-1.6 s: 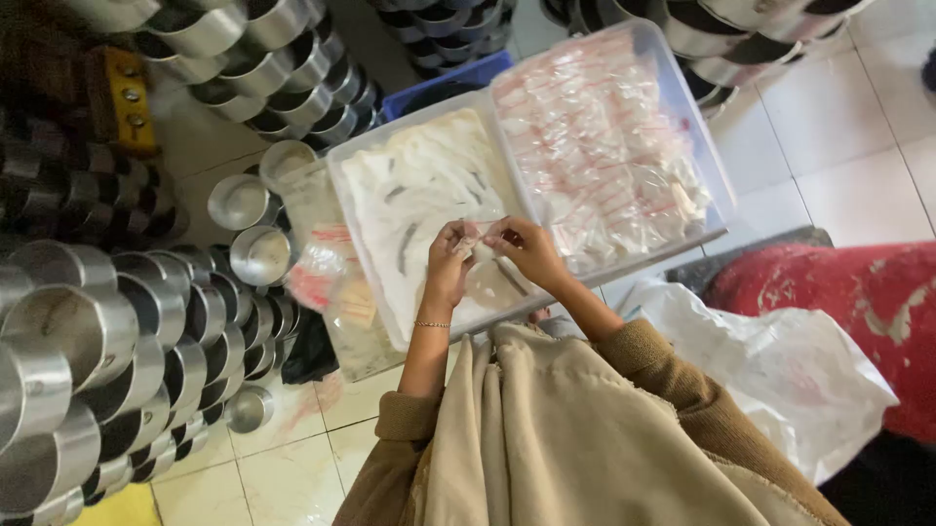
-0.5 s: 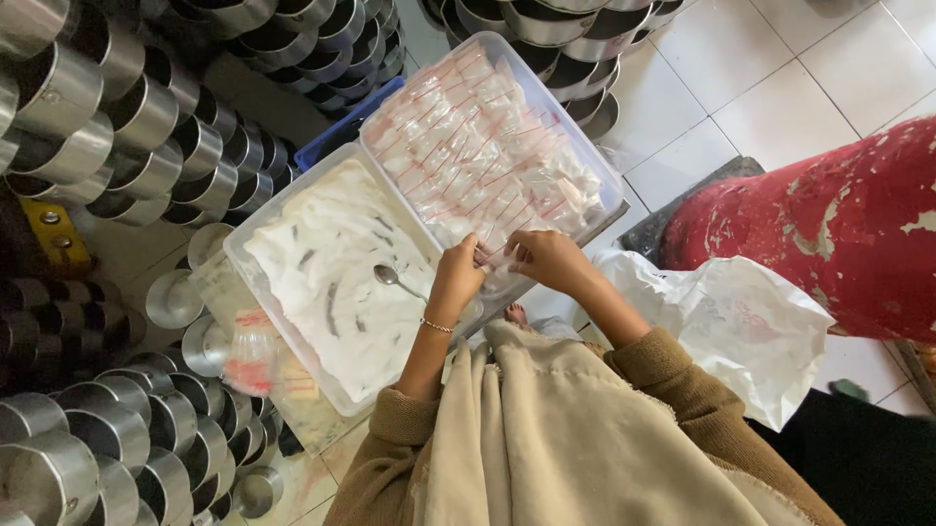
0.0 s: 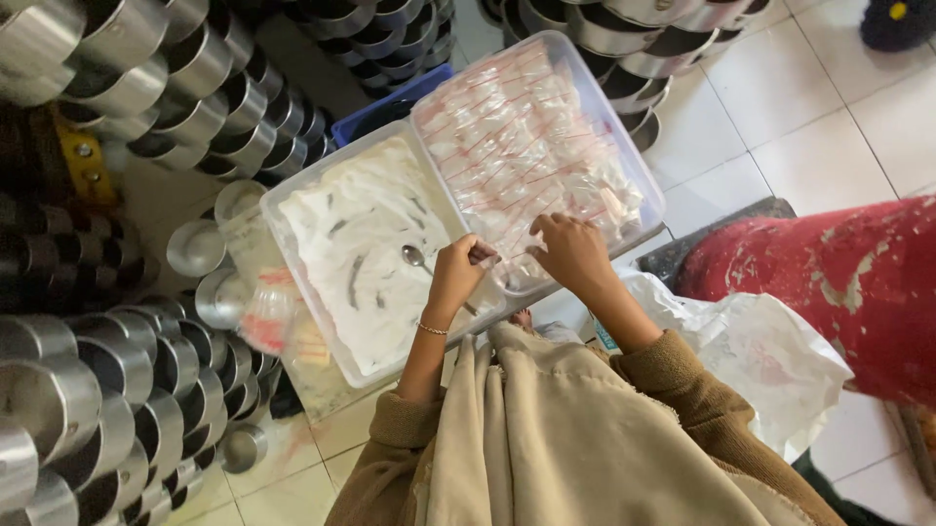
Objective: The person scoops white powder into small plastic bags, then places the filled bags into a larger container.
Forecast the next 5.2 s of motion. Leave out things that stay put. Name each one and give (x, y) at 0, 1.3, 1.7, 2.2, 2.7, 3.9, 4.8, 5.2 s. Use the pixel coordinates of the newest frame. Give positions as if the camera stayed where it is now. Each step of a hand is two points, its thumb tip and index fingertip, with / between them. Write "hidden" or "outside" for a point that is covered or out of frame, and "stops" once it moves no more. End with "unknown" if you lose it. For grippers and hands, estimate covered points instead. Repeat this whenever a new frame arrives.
small clear zip bag: hidden hidden (292, 313) (290, 313) (291, 306) (404, 264) (382, 272) (378, 271)
left hand: (494, 260)/(491, 254) (316, 324)/(290, 322) (305, 327)/(300, 328) (311, 328)/(308, 329) (298, 309)/(292, 294) (404, 261)/(401, 257) (387, 271)/(383, 262) (382, 271)/(375, 264)
right hand: (530, 250)/(536, 232) (307, 298)/(303, 289) (311, 293)/(307, 291) (295, 287)/(287, 296) (301, 303)/(287, 296) (409, 265)/(416, 246) (440, 270)/(449, 265) (456, 283)/(463, 277)

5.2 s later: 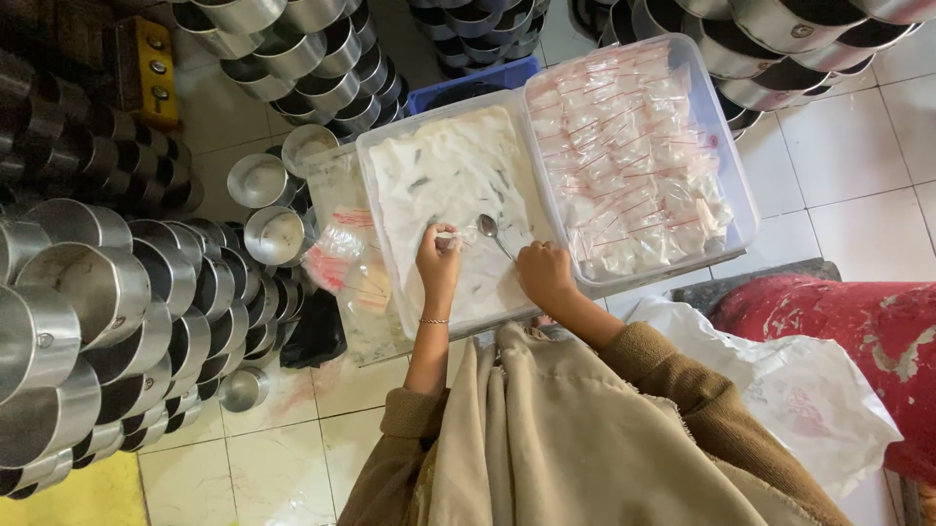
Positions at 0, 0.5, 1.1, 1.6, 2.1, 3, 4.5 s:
metal spoon: (500, 244) (495, 239) (504, 195) (454, 256) (470, 248) (480, 271) (493, 233)
small clear zip bag: (453, 238) (433, 234) (406, 250) (387, 247) (406, 237) (419, 231) (444, 234)
left hand: (457, 239)/(453, 230) (432, 231)/(420, 215) (403, 245)/(399, 234) (392, 239)/(385, 243) (407, 233)/(403, 227) (421, 225)/(415, 224) (450, 228)/(442, 229)
right hand: (522, 269)/(531, 265) (525, 254)/(532, 247) (513, 213)/(519, 202) (466, 257)/(468, 254) (498, 248)/(501, 244) (505, 268)/(506, 266) (519, 239)/(521, 234)

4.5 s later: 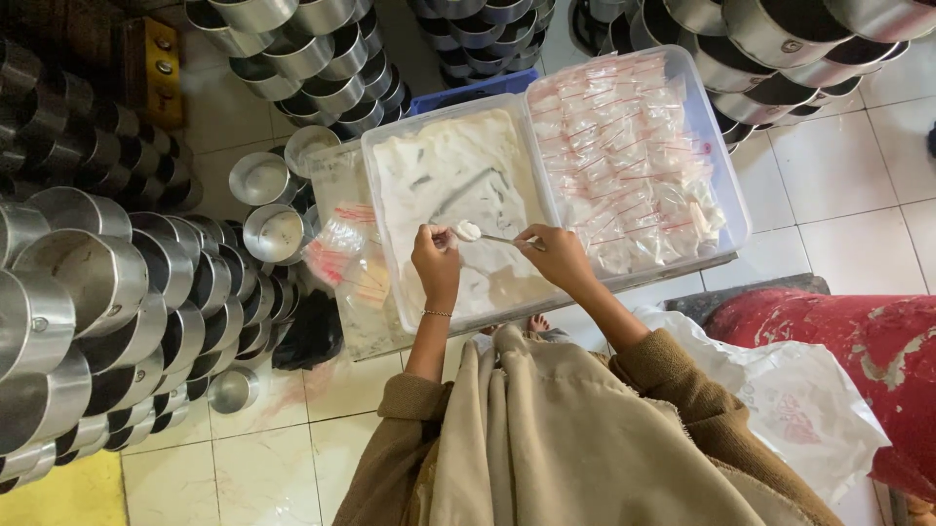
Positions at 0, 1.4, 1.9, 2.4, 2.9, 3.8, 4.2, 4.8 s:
metal spoon: (494, 238) hidden (461, 212) (509, 200) (501, 226) (493, 260) (498, 252) (511, 235)
small clear zip bag: (446, 238) (456, 231) (448, 233) (420, 239) (411, 243) (406, 244) (415, 245) (427, 248)
left hand: (452, 233)/(444, 233) (465, 219)/(462, 219) (453, 224)/(451, 223) (428, 238)/(418, 231) (416, 234)/(411, 235) (409, 237)/(404, 237) (410, 234)/(411, 227) (432, 239)/(428, 240)
right hand: (520, 245)/(522, 240) (501, 218)/(502, 221) (484, 218)/(478, 213) (548, 194)/(532, 196) (528, 216)/(516, 220) (529, 229)/(514, 244) (545, 217)/(527, 234) (560, 204)/(542, 221)

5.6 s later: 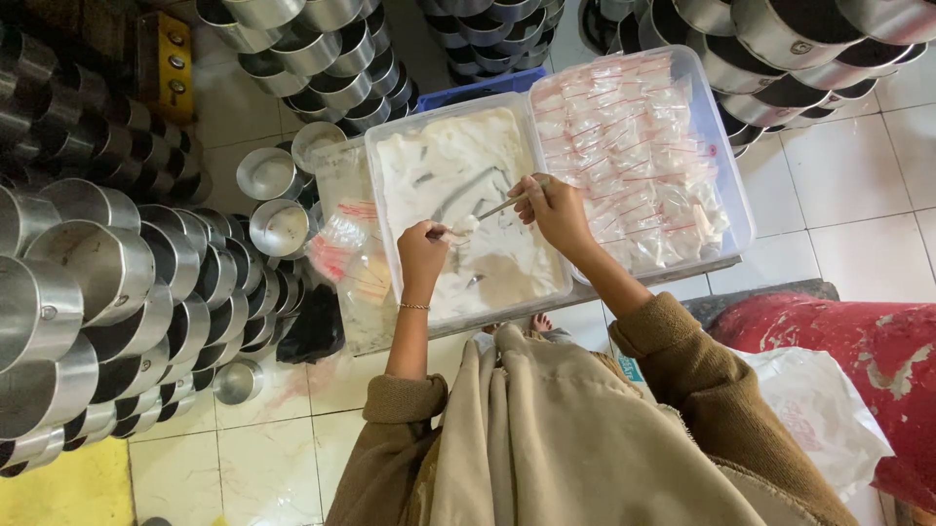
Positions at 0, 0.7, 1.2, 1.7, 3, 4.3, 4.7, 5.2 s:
metal spoon: (494, 210) (473, 222) (460, 233) hidden (518, 279) stops
small clear zip bag: (446, 237) (445, 234) (447, 239) (450, 238) (481, 235) (508, 239) (550, 229) (597, 196)
left hand: (449, 235)/(445, 230) (451, 230)/(446, 229) (456, 231)/(450, 231) (453, 234)/(449, 234) (479, 233)/(475, 228) (504, 233)/(503, 228) (547, 245)/(542, 230) (582, 201)/(582, 196)
right hand: (528, 177)/(514, 196) (483, 219)/(482, 218) (472, 244)/(473, 234) (510, 272)/(509, 260) (498, 227)/(501, 225) (512, 249)/(517, 237) (560, 240)/(561, 225) (610, 204)/(611, 195)

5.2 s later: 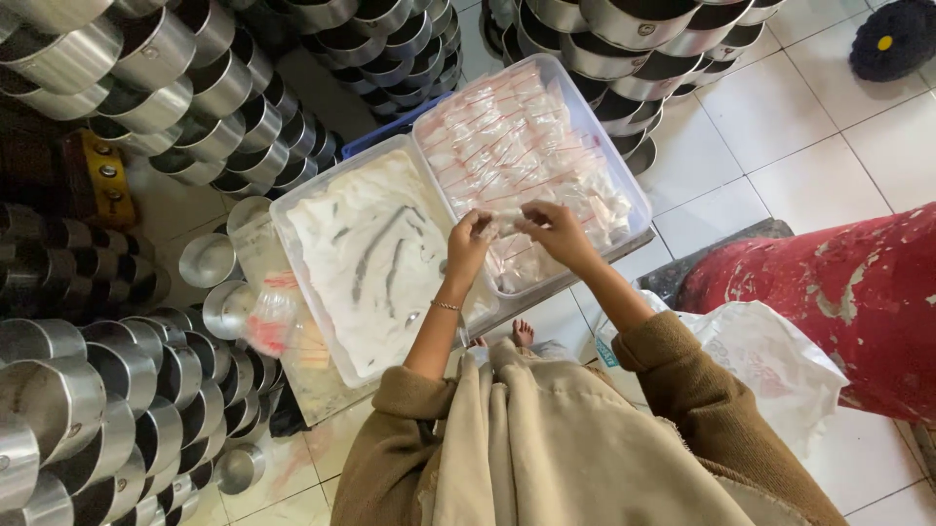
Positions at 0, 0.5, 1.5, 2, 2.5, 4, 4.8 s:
metal spoon: (462, 320) (462, 320) (462, 320) (462, 320) (462, 320) (445, 273) hidden
small clear zip bag: (505, 219) (514, 189) (513, 85) (510, 67) stops
small clear zip bag: hidden hidden hidden hidden hidden (300, 316) (368, 302)
left hand: (496, 225)/(496, 220) (500, 191)/(497, 189) (506, 110)/(505, 97) (494, 114)/(499, 109) (368, 218)/(371, 217) (298, 313)/(297, 309) (372, 299)/(369, 296)
right hand: (520, 223)/(521, 212) (529, 193)/(532, 182) (520, 85)/(523, 80) (520, 84)/(531, 61) (438, 219)/(428, 213) (447, 274)/(447, 280) (379, 295)/(379, 282)

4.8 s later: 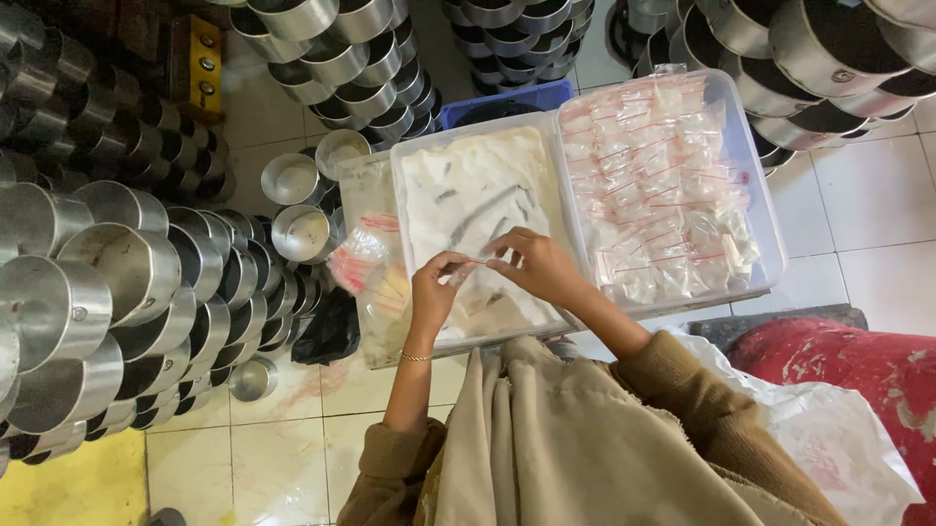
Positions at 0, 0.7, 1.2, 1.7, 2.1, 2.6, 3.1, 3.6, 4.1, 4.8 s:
metal spoon: hidden hidden hidden hidden hidden hidden (536, 276) (531, 255) (486, 285) (510, 269)
small clear zip bag: (471, 267) (492, 251) (488, 265) (491, 280) (491, 283) (489, 284) (460, 279) (428, 278) (419, 269) (438, 264)
left hand: (472, 265)/(469, 261) (489, 260)/(490, 256) (484, 261)/(481, 262) (492, 279)/(486, 276) (499, 282)/(483, 266) (484, 276)/(483, 267) (467, 268)/(465, 263) (433, 267)/(426, 270) (424, 261)/(417, 266) (442, 258)/(436, 260)
right hand: (490, 264)/(492, 251) (495, 268)/(510, 267) (494, 273)/(502, 261) (505, 275)/(505, 274) (506, 267)/(515, 265) (513, 264)/(516, 256) (551, 298)/(563, 291) (553, 252)/(550, 248) (506, 268)/(496, 279) (550, 245)/(533, 257)

